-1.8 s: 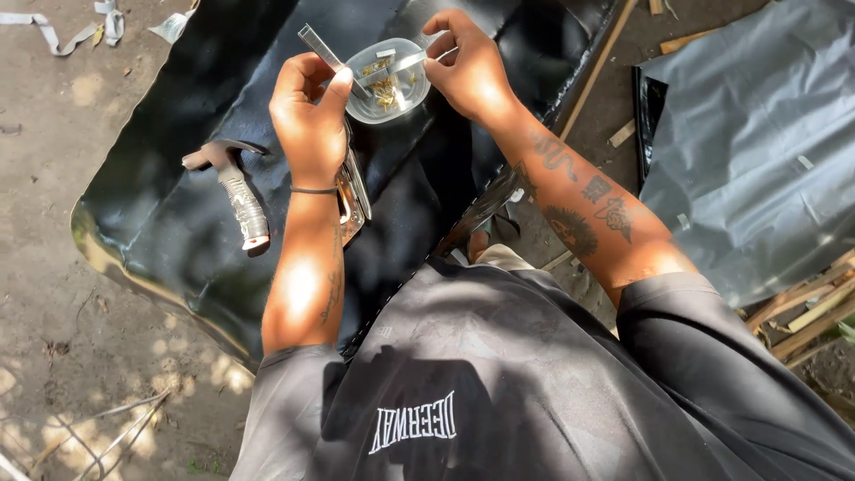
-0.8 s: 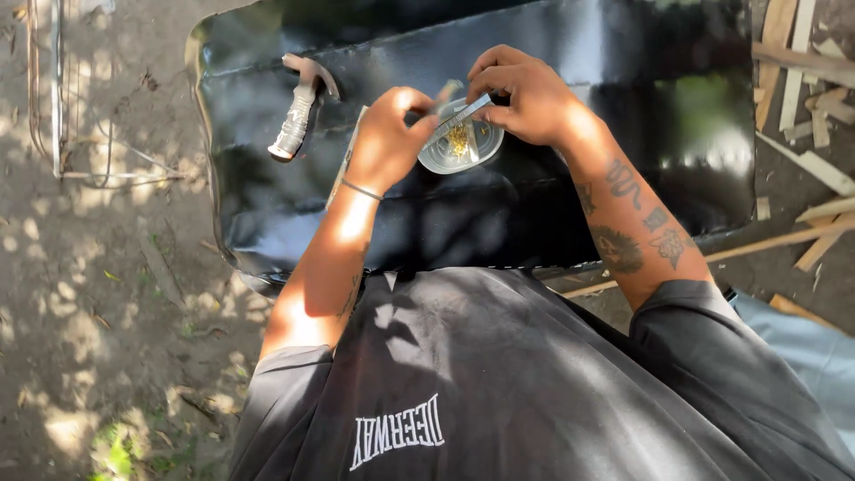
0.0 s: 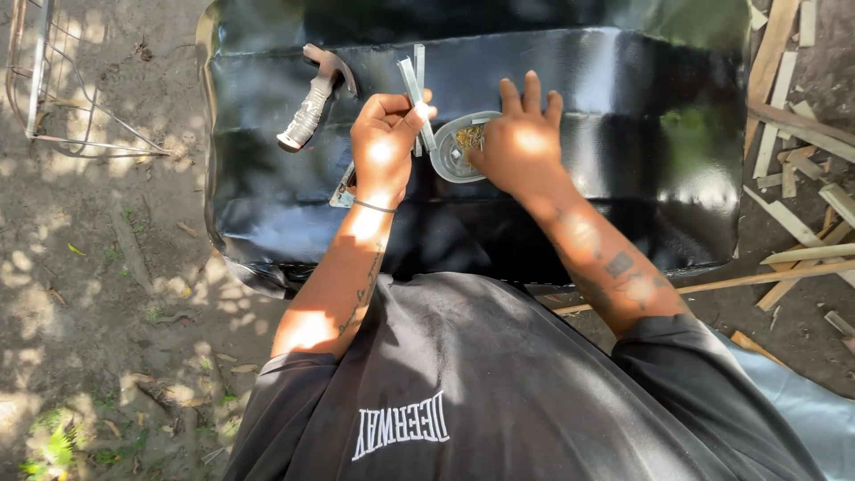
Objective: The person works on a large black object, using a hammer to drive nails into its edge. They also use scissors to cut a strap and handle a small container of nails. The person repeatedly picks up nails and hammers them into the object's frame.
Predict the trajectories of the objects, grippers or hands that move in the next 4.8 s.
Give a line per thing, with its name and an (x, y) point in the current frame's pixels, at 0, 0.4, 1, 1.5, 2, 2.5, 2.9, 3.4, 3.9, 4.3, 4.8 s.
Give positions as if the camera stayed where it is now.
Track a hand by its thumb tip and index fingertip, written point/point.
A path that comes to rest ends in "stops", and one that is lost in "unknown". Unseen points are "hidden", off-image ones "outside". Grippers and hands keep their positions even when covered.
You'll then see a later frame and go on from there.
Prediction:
strip of staples: (417, 103) (399, 109) (480, 142) (493, 139) (493, 139) (493, 139) hidden hidden hidden hidden hidden
strip of staples: (419, 83) (419, 83) (483, 132) (498, 127) (498, 127) (498, 127) hidden hidden hidden hidden hidden
small clear bag of gold tacks: (469, 139) (466, 145) (527, 153) (548, 191) (533, 243) (461, 319) (453, 420) outside outside outside outside
left hand: (426, 108)/(414, 108) (423, 112)/(410, 111) (470, 152)/(469, 142) (417, 136)/(416, 117) (448, 178)/(446, 167) (454, 330)/(470, 325) (444, 435)/(454, 430) outside outside outside outside
right hand: (467, 159)/(498, 147) (473, 141)/(480, 149) (534, 150)/(544, 157) (552, 191)/(567, 202) (542, 244)/(547, 248) (453, 331)/(467, 322) (435, 444)/(458, 447) outside outside outside outside

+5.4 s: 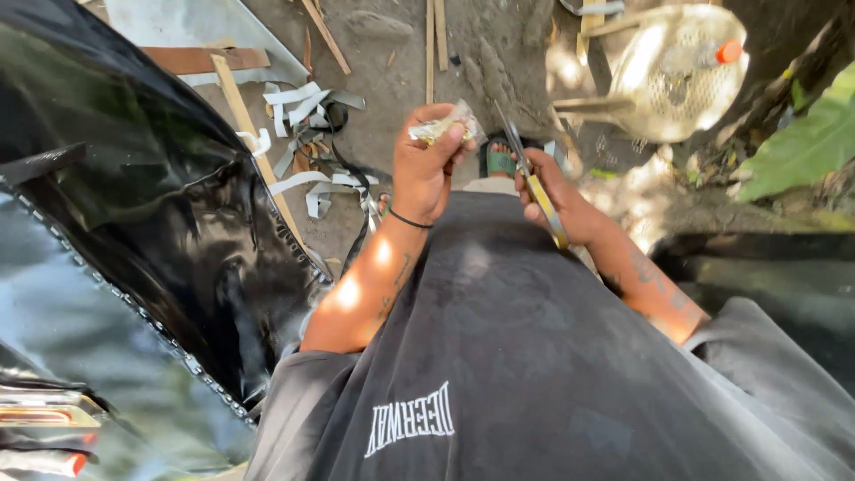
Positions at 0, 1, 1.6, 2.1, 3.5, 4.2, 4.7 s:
small clear bag of gold tacks: (445, 128) (443, 164) (491, 176) (552, 154) (466, 180) (191, 374) (29, 387)
yellow-handled scissors: (529, 176) (514, 198) (537, 199) (614, 151) (743, 62) hidden hidden
left hand: (459, 129)/(447, 111) (456, 167)/(451, 145) (512, 187)/(508, 166) (561, 154)/(564, 140) (460, 182)/(456, 152) (165, 376)/(195, 358) (46, 420)/(72, 379)
right hand: (526, 211)/(520, 157) (498, 224)/(498, 192) (522, 220)/(526, 181) (603, 162)/(609, 153) (507, 193)/(478, 133) (208, 380)/(168, 366) (37, 387)/(14, 383)

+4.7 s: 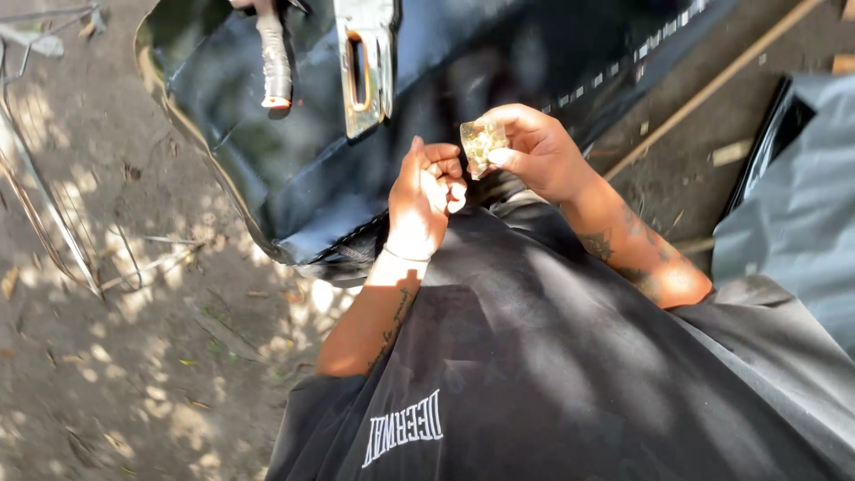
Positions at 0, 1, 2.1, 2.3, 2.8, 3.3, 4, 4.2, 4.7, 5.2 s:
small clear bag of gold tacks: (481, 146) outside outside outside hidden hidden hidden hidden hidden hidden
handful of gold tacks: hidden outside outside outside outside (370, 22) (363, 236) (355, 273) (340, 353) hidden
left hand: (414, 141)/(452, 150) outside outside outside outside outside (344, 224)/(354, 209) (342, 264)/(345, 268) (324, 338)/(320, 330) (318, 283)/(332, 285)
right hand: (488, 158)/(479, 127) outside outside outside outside outside outside outside (293, 268)/(303, 257) (304, 262)/(327, 262)

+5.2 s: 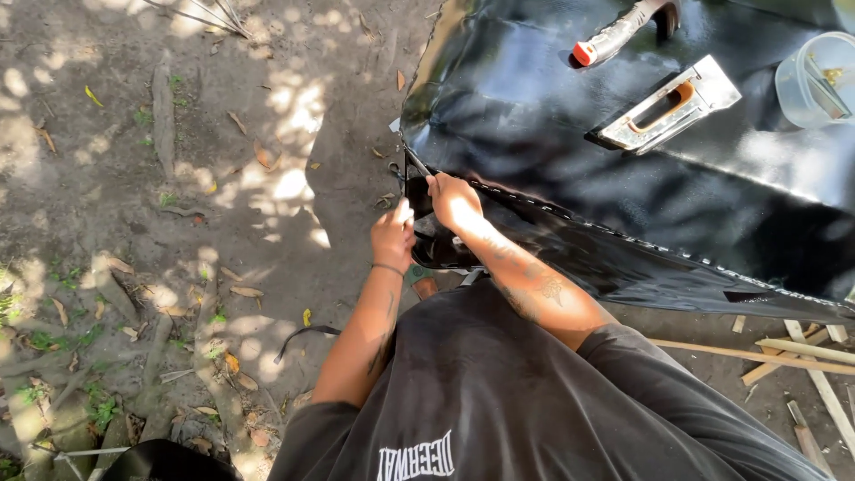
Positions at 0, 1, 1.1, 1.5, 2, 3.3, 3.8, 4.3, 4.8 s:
claw hammer: (628, 27) (628, 27) (628, 27) (628, 27) (628, 27) (630, 30) (439, 203) (451, 226) (459, 213)
long black trim strap: (422, 166) (456, 189) (458, 189) (457, 188) (468, 197) hidden (479, 197) (484, 198) (487, 197)
left hand: (405, 201)/(411, 214) (452, 193)/(451, 192) (453, 192)/(452, 189) (452, 191)/(453, 189) (458, 188)/(458, 189) (617, 73)/(603, 49) (462, 207)/(457, 215) (473, 221)/(475, 232) (489, 216)/(486, 227)
right hand: (427, 178)/(434, 195) (458, 189)/(465, 209) (459, 189)/(466, 209) (459, 192)/(464, 211) (473, 203)/(478, 219) (517, 203)/(517, 219) (490, 209)/(509, 214) (492, 203)/(507, 226) (496, 204)/(510, 226)

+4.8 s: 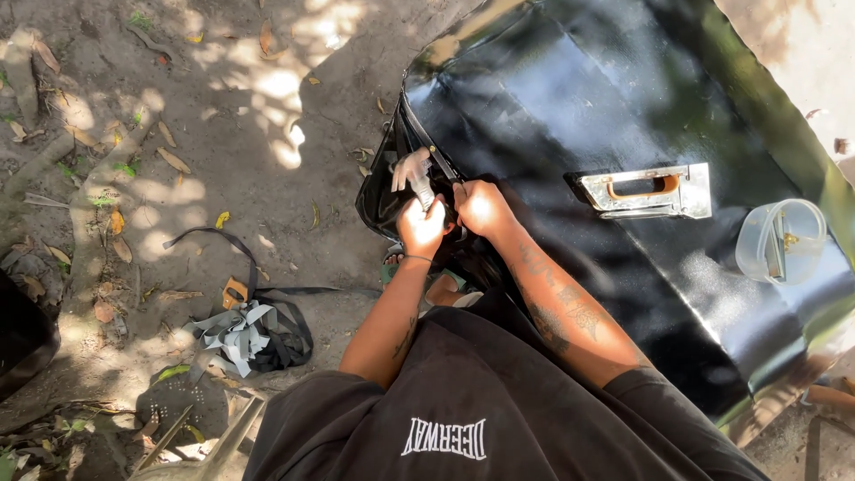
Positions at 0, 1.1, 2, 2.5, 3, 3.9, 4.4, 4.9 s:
claw hammer: (418, 182) (418, 182) (589, 136) (580, 143) stops
long black trim strap: (450, 176) (455, 178) (457, 188) (458, 194) (462, 200) (460, 202) (460, 232) (483, 230)
left hand: (443, 199)/(434, 208) (445, 192)/(437, 200) (609, 123)/(597, 142) (384, 174)/(390, 171) (452, 194)/(455, 191) (458, 194)/(459, 199) (452, 197)/(458, 200) (464, 193)/(464, 203)
right hand: (455, 187)/(456, 215) (452, 193)/(456, 216) (471, 190)/(466, 208) (466, 207)/(465, 204) (473, 209)/(469, 231) (466, 216)/(463, 235) (462, 257)/(454, 272) (496, 258)/(496, 271)

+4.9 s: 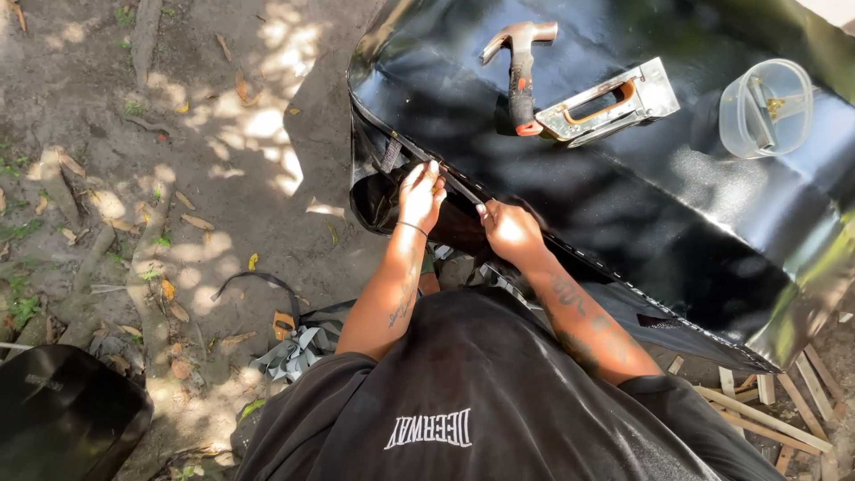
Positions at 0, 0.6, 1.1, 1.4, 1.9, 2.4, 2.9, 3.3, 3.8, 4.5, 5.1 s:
claw hammer: (521, 73) (521, 73) (516, 72) (461, 87) (426, 198) (405, 213) (437, 195) (427, 201) (447, 136) (519, 71) (519, 71)
left hand: (435, 159)/(438, 169) (408, 163)/(430, 170) (524, 71)/(523, 61) (471, 79)/(474, 92) (438, 197)/(433, 191) (428, 201)/(422, 202) (454, 192)/(442, 189) (441, 198)/(435, 196) (457, 132)/(456, 146) (416, 101)/(425, 93) (453, 191)/(461, 192)
right hand: (481, 209)/(486, 223) (487, 211)/(498, 214) (486, 205)/(490, 207) (488, 208)/(490, 205) (487, 210)/(491, 211) (486, 211)/(492, 213) (488, 214)/(491, 214) (488, 215)/(494, 217) (485, 216)/(498, 214) (477, 218)/(479, 217) (495, 205)/(492, 219)

